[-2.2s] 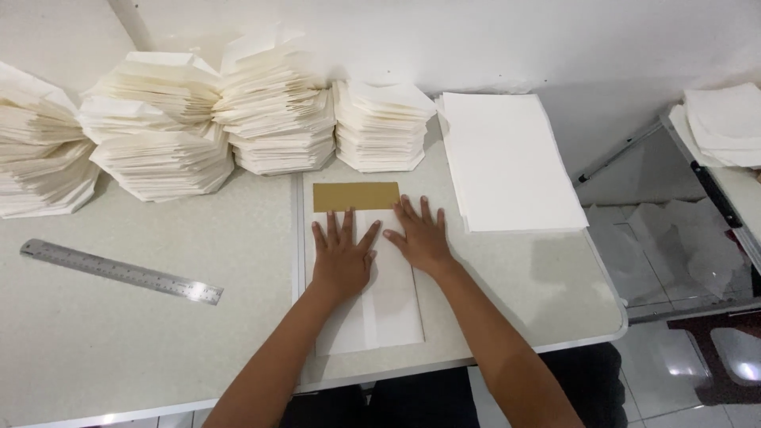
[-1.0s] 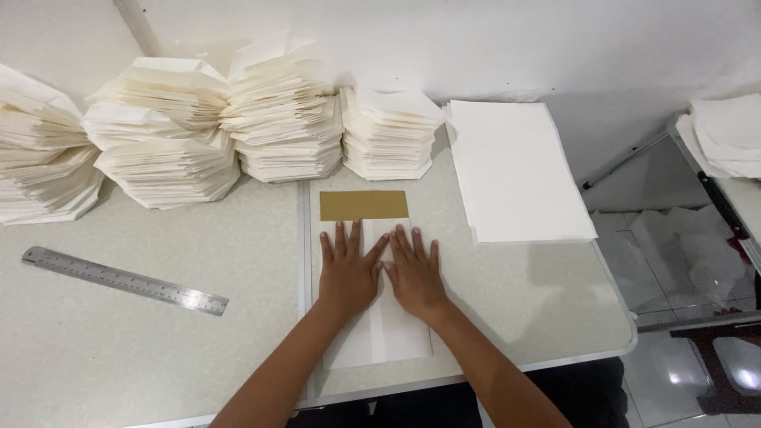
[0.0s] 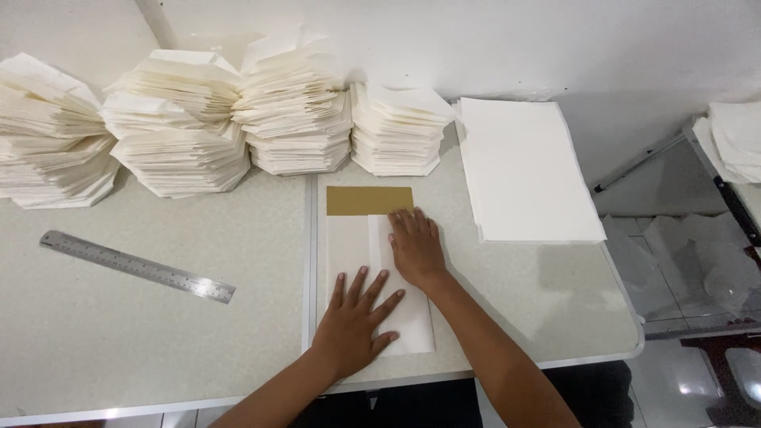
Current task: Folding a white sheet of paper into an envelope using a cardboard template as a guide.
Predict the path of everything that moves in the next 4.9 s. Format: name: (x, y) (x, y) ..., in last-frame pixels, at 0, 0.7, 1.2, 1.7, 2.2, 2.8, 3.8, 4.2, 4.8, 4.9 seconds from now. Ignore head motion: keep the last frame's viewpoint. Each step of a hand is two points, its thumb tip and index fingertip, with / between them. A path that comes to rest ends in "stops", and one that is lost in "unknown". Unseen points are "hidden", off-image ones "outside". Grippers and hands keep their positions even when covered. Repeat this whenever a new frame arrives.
white paper sheet: (380, 279) (379, 285) (378, 285) (378, 286) (379, 284) (431, 286) (352, 292) (425, 306) (345, 288) (353, 285)
mustard cardboard template: (370, 201) (370, 201) (370, 201) (370, 201) (370, 201) (370, 201) (378, 248) (368, 245) (376, 218) (379, 215)
left hand: (399, 334)/(402, 291) (365, 241)/(361, 215) (366, 240)/(370, 218) (362, 237)/(352, 215) (357, 227)/(350, 211) (358, 231)/(349, 211) (327, 209)/(334, 199) (299, 210)/(315, 187) (326, 214)/(318, 186) (337, 218)/(328, 190)
right hand: (394, 236)/(391, 214) (392, 234)/(391, 216) (392, 234)/(391, 215) (386, 222)/(385, 213) (400, 196)/(391, 200) (423, 197)/(428, 200) (411, 286)/(410, 247) (424, 254)/(415, 237) (412, 197)/(410, 199) (412, 201)/(410, 195)

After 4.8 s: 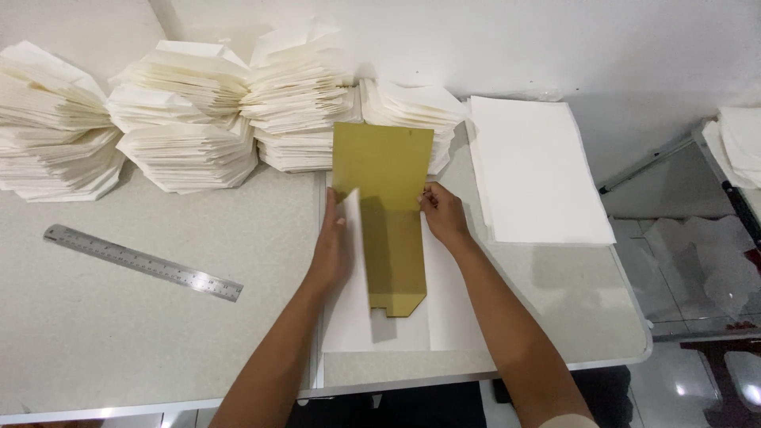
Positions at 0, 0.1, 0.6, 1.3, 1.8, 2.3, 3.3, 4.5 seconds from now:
white paper sheet: (354, 288) (363, 285) (375, 303) (374, 290) (372, 286) (371, 286) (370, 286) (380, 285)
left hand: (336, 213)/(328, 184) (348, 217)/(338, 187) (380, 245)/(373, 214) (355, 231)/(350, 196) (343, 233)/(330, 198) (337, 224)/(322, 186) (347, 223)/(333, 195) (386, 299)/(359, 256)
right hand: (421, 196)/(419, 198) (421, 200)/(419, 193) (425, 215)/(427, 185) (431, 258)/(427, 230) (431, 269)/(418, 243) (430, 272)/(415, 244) (430, 271)/(413, 245) (435, 272)/(419, 248)

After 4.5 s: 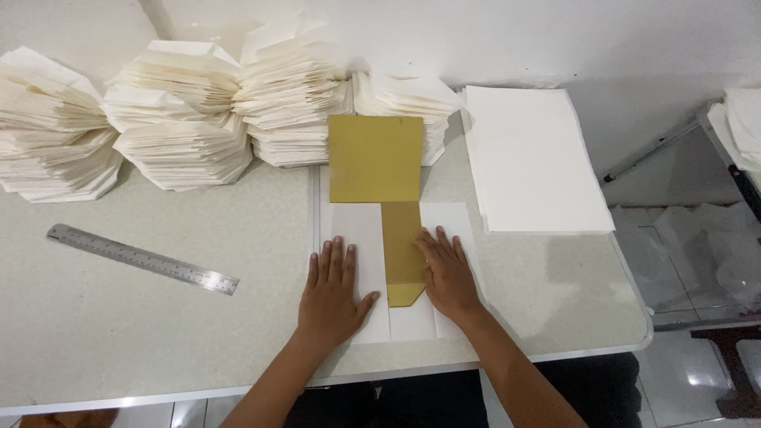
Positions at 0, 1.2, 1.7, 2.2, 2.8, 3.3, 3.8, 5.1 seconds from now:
white paper sheet: (375, 277) (377, 294) (380, 297) (434, 286) (413, 309) (435, 274) (391, 288) (387, 276)
mustard cardboard template: (388, 202) (386, 202) (384, 203) (384, 202) (383, 202) (383, 200) (371, 163) (371, 163)
left hand: (380, 291)/(353, 249) (394, 270)/(361, 239) (396, 263)/(370, 224) (397, 266)/(369, 223) (392, 262)/(369, 223) (388, 259)/(369, 224) (375, 252)/(369, 225) (381, 252)/(361, 219)
right hand: (430, 264)/(414, 240) (429, 268)/(411, 242) (431, 265)/(422, 235) (435, 266)/(480, 225) (416, 267)/(448, 227) (434, 230)/(450, 204) (373, 244)/(368, 208) (449, 393)/(404, 398)

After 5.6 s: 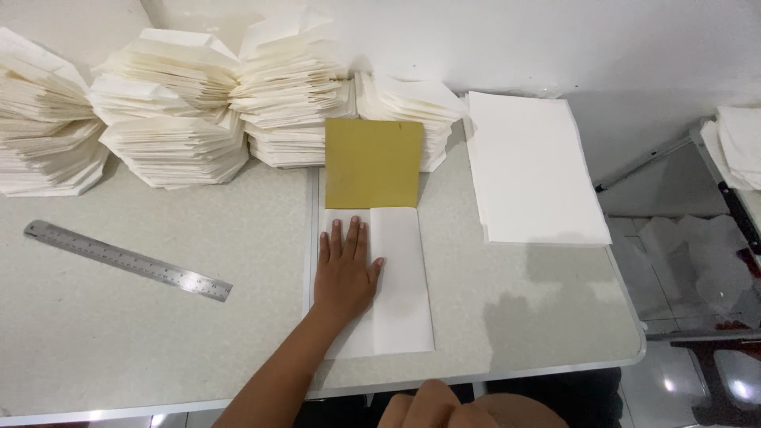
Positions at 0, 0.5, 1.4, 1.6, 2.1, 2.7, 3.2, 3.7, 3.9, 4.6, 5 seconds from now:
white paper sheet: (384, 283) (381, 282) (377, 285) (375, 290) (378, 282) (378, 277) (384, 309) (378, 316) stops
mustard cardboard template: (373, 166) (373, 166) (373, 166) (373, 166) (373, 166) (372, 167) (371, 223) (372, 231) stops
left hand: (381, 256)/(364, 227) (373, 256)/(362, 228) (370, 256)/(364, 226) (368, 258)/(370, 229) (367, 258)/(371, 229) (390, 268)/(375, 229) (391, 272)/(365, 228) (376, 279)/(316, 227) (364, 300)/(324, 229) (353, 244)/(351, 219) (354, 243)/(350, 213)

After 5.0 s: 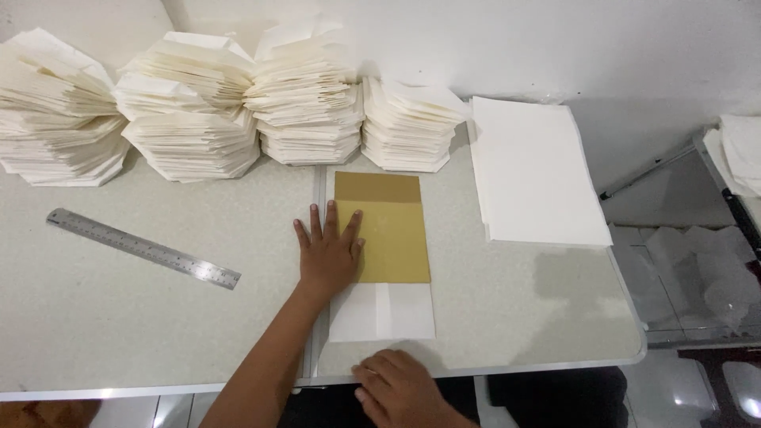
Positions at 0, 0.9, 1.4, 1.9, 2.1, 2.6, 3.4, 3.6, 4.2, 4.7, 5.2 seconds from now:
white paper sheet: (382, 309) (382, 306) (382, 304) (374, 292) (373, 295) (405, 278) (405, 268) (401, 265) (392, 277) (383, 277) (380, 276)
mustard cardboard template: (380, 227) (379, 227) (380, 226) (377, 223) (381, 209) stops
left hand: (360, 239)/(356, 210) (359, 239)/(356, 212) (359, 239)/(357, 211) (361, 240)/(357, 213) (389, 260)/(384, 231) (389, 251)/(394, 250) (385, 231)/(384, 241) (387, 227)/(381, 239) (388, 224)/(378, 236) (388, 224)/(377, 236) (369, 228)/(358, 222)
right hand: (360, 386)/(357, 368) (352, 374)/(366, 331) (340, 377)/(360, 337) (336, 347)/(379, 284) (342, 339)/(382, 281) (344, 337)/(381, 288) (355, 326)/(384, 278) (346, 322)/(379, 268) (352, 352)/(374, 304) (385, 301)/(392, 264) (395, 271)/(390, 244)

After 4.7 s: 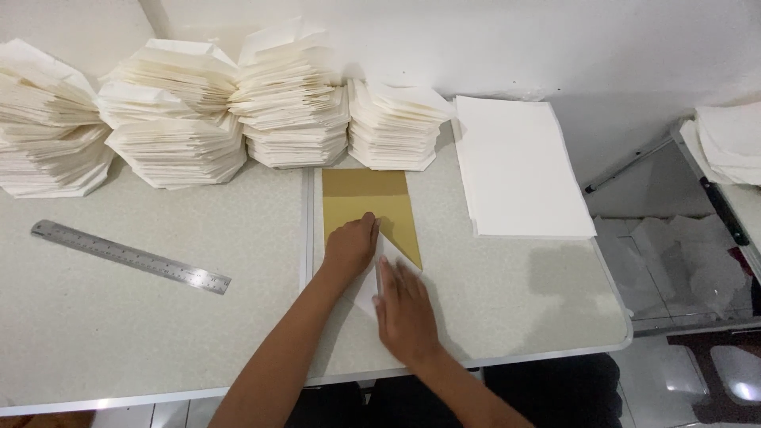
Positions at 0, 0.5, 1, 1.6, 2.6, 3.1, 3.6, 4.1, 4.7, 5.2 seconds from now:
left hand: (377, 224)/(367, 236) (359, 228)/(348, 223) (365, 229)/(351, 218) (367, 222)/(348, 212) (365, 220)/(348, 209) (356, 224)/(349, 215) (360, 295)/(335, 246) (383, 327)/(350, 249) (364, 258)/(356, 248) (359, 259)/(349, 255)
right hand: (376, 299)/(381, 262) (385, 269)/(380, 243) (376, 251)/(373, 227) (386, 244)/(395, 220) (381, 300)/(413, 243) (367, 225)/(394, 198) (367, 224)/(394, 198) (367, 223)/(395, 198) (375, 221)/(378, 228) (381, 261)/(385, 260)

